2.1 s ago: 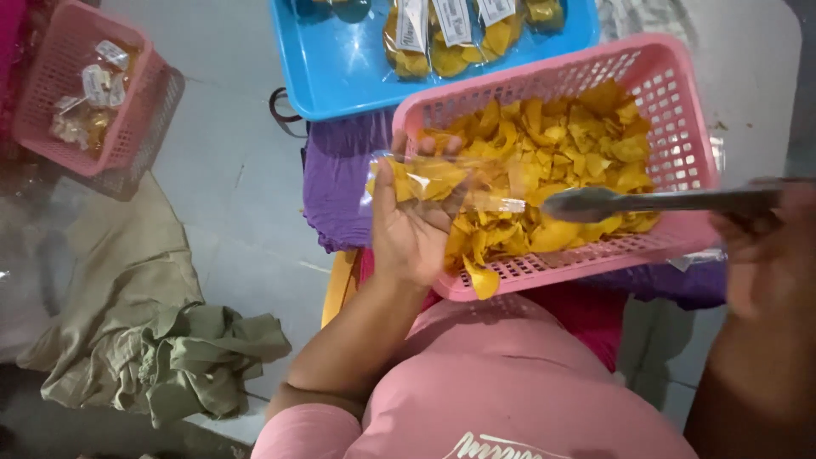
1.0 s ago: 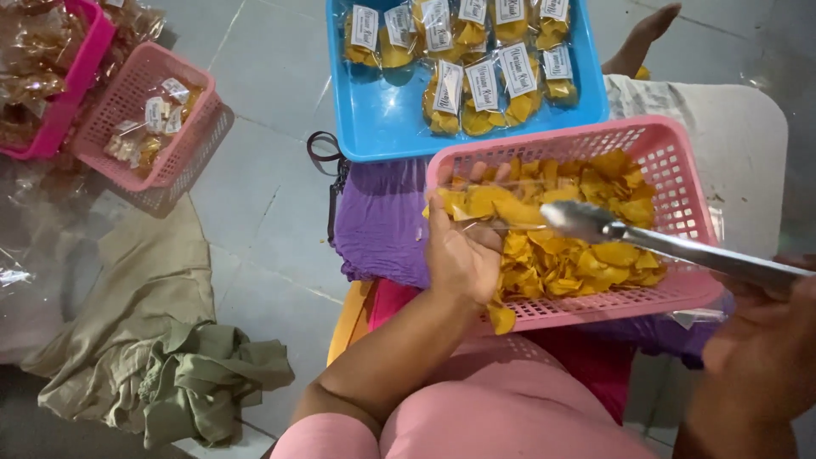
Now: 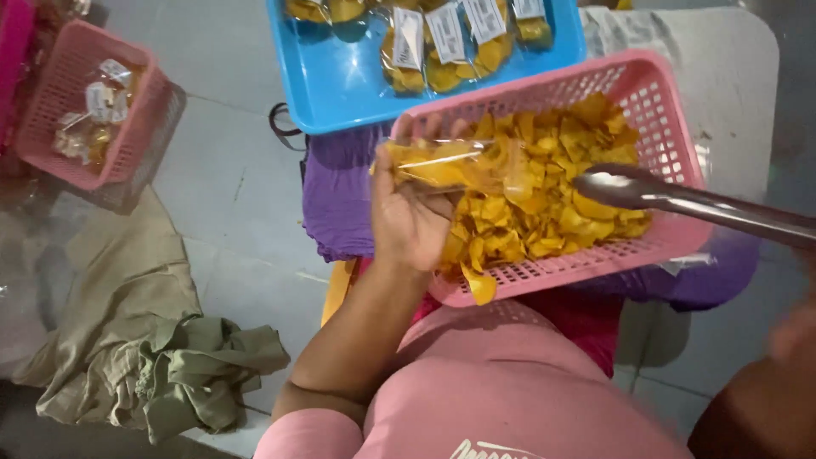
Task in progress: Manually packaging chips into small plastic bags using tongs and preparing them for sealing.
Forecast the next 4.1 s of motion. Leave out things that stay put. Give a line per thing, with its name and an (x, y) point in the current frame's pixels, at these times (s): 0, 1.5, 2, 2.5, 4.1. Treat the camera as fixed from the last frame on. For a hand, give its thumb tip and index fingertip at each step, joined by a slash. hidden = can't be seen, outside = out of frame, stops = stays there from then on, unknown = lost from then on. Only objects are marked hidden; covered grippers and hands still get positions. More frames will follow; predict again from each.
metal tongs: hidden hidden hidden (728, 179) (734, 201)
clear plastic bag of chips: (449, 166) (474, 170) (500, 170) (474, 164) (479, 163)
left hand: (381, 147)/(408, 118) (405, 150)/(432, 122) (431, 152)/(466, 123) (411, 145)/(442, 119) (413, 139)/(439, 120)

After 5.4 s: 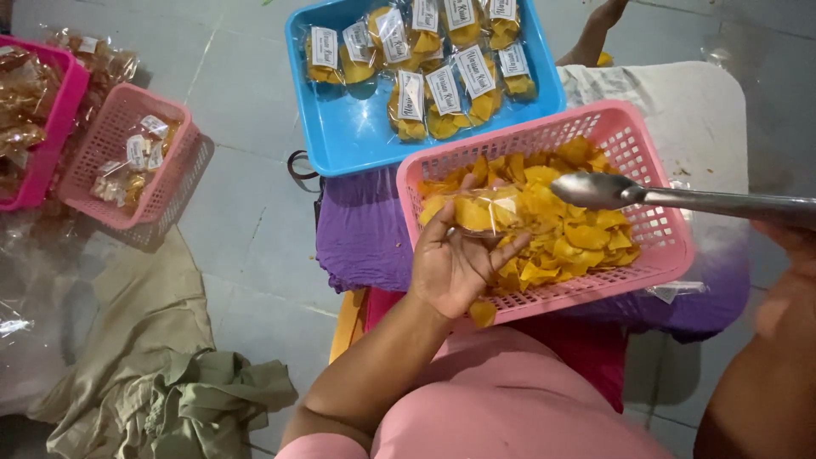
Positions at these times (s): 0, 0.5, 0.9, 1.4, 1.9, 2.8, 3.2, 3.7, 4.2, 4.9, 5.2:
metal tongs: hidden (674, 224) (673, 230) (509, 233) stops
clear plastic bag of chips: (472, 212) (478, 212) (480, 209) (502, 218) (529, 199) (518, 201) (528, 206) (473, 212) (422, 211) (441, 202) (443, 199)
left hand: (447, 203)/(472, 176) (452, 201)/(476, 177) (444, 203)/(470, 181) (467, 208)/(500, 191) (450, 215)/(488, 183) (484, 227)/(494, 205) (485, 227)/(498, 226) (436, 218)/(455, 216) (381, 208)/(413, 202) (398, 205)/(429, 199) (397, 206)/(429, 200)

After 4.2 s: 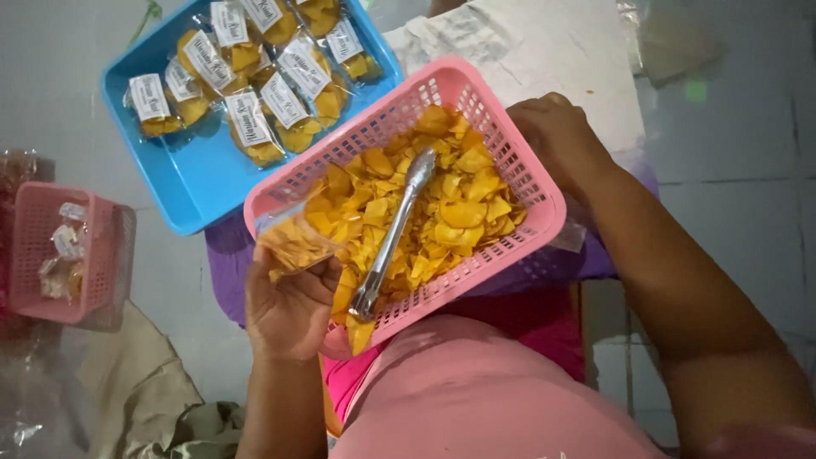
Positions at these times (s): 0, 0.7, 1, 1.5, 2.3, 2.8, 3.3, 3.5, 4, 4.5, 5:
clear plastic bag of chips: (300, 240) (316, 224) (319, 219) (318, 218) (328, 213) (327, 212) (326, 213) (325, 213) (325, 217) (375, 209) (383, 217)
white printed paper label: hidden hidden hidden hidden hidden hidden hidden hidden (540, 78) (551, 130) (475, 188)
left hand: (250, 253)/(285, 234) (268, 244)/(302, 225) (269, 245)/(305, 225) (264, 243)/(303, 222) (278, 236)/(304, 222) (275, 235)/(308, 211) (273, 237)/(307, 213) (272, 237)/(307, 215) (279, 242)/(304, 227) (342, 236)/(349, 224) (354, 242)/(356, 208)
right hand: (513, 141)/(498, 125) (482, 123)/(489, 119) (485, 114)/(492, 120) (525, 130)/(511, 124) (507, 123)/(499, 112) (517, 105)/(516, 111) (503, 125)/(507, 116) (503, 128)/(504, 121) (555, 83)/(555, 69) (584, 129)/(591, 106) (512, 191)/(517, 173)

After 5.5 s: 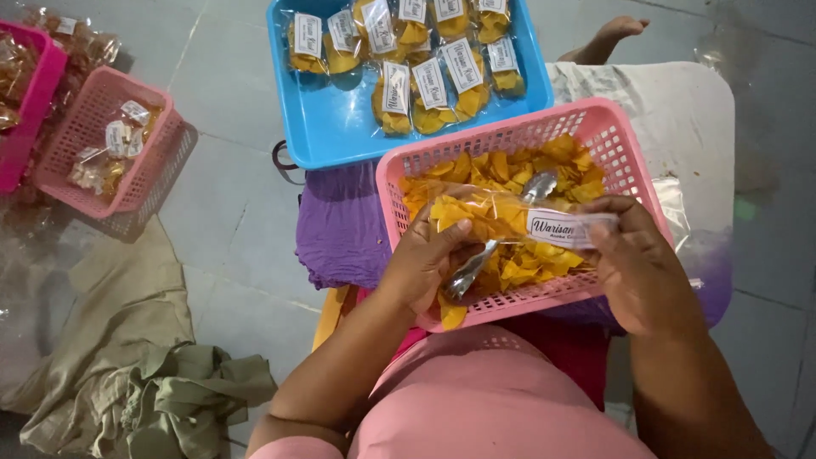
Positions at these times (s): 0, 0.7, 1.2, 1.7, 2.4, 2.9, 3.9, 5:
white printed paper label: (569, 228) (565, 233) (548, 230) (535, 230) (531, 226) (531, 230) (516, 224) (505, 224)
left hand: (463, 226)/(460, 197) (470, 228)/(464, 200) (461, 218)/(471, 198) (462, 218)/(470, 198) (464, 221)/(465, 196) (473, 227)/(480, 198) (471, 225)/(477, 194) (482, 239)/(478, 204)
right hand: (595, 239)/(591, 211) (580, 248)/(568, 227) (577, 240)/(568, 211) (573, 234)/(571, 212) (567, 240)/(574, 217) (571, 238)/(568, 226) (558, 245)/(563, 232) (550, 246)/(560, 228)

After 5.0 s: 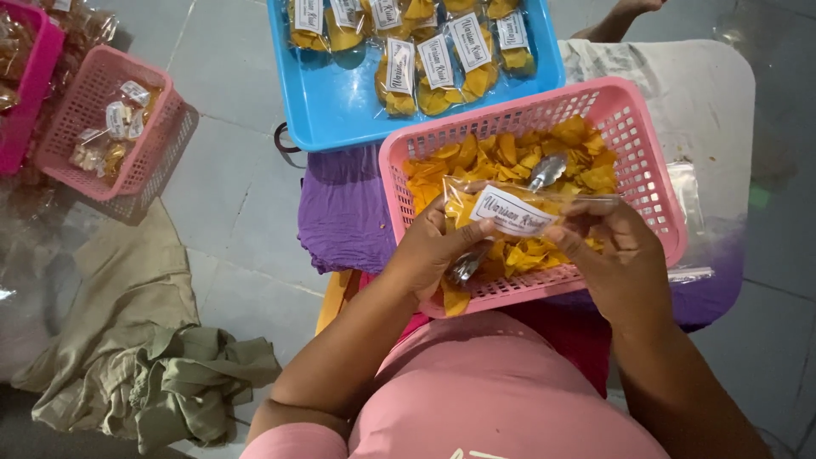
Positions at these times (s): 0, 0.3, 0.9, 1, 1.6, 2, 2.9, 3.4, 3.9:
clear plastic bag of chips: (513, 210) (516, 215) (579, 237) (573, 242) (569, 233) (571, 241) (544, 244) (540, 263) (533, 265)
white printed paper label: (513, 213) (505, 215) (559, 234) (560, 233) (565, 228) hidden hidden hidden hidden
left hand: (488, 229)/(484, 193) (477, 218)/(478, 185) (547, 293)/(560, 222) (542, 276)/(554, 233) (535, 273)/(543, 241) (553, 254)/(559, 229) (519, 236)/(534, 230) (526, 238)/(534, 231) (505, 240)/(518, 228)
right hand: (559, 237)/(570, 218) (558, 258)/(573, 220) (590, 262)/(600, 251) (597, 263)/(603, 239) (601, 265)/(616, 231) (595, 268)/(601, 243) (588, 234)/(592, 222) (573, 246)/(575, 229) (589, 261)/(581, 242)

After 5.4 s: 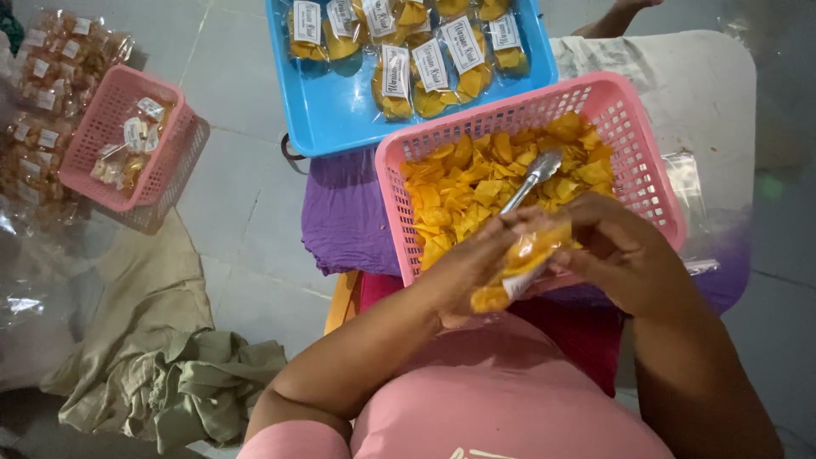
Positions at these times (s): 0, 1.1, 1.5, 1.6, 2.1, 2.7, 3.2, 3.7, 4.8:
clear plastic bag of chips: (523, 263) (535, 214) (493, 181) (424, 132) (344, 13) (342, 38) outside stops
white printed paper label: (523, 280) (546, 216) (502, 181) (431, 127) outside (339, 19) outside stops
left hand: (517, 228)/(536, 212) (519, 224)/(514, 199) (482, 197)/(473, 171) (413, 139)/(401, 121) outside/(328, 9) (324, 5)/outside (517, 189)/(545, 138) (646, 339)/(672, 312) (636, 285)/(631, 281)
right hand: (561, 259)/(556, 230) (547, 244)/(557, 191) (562, 244)/(577, 185) (590, 239)/(603, 183) (679, 244)/(698, 204) (758, 251)/(777, 216) (682, 262)/(716, 244) (667, 256)/(706, 234) outside

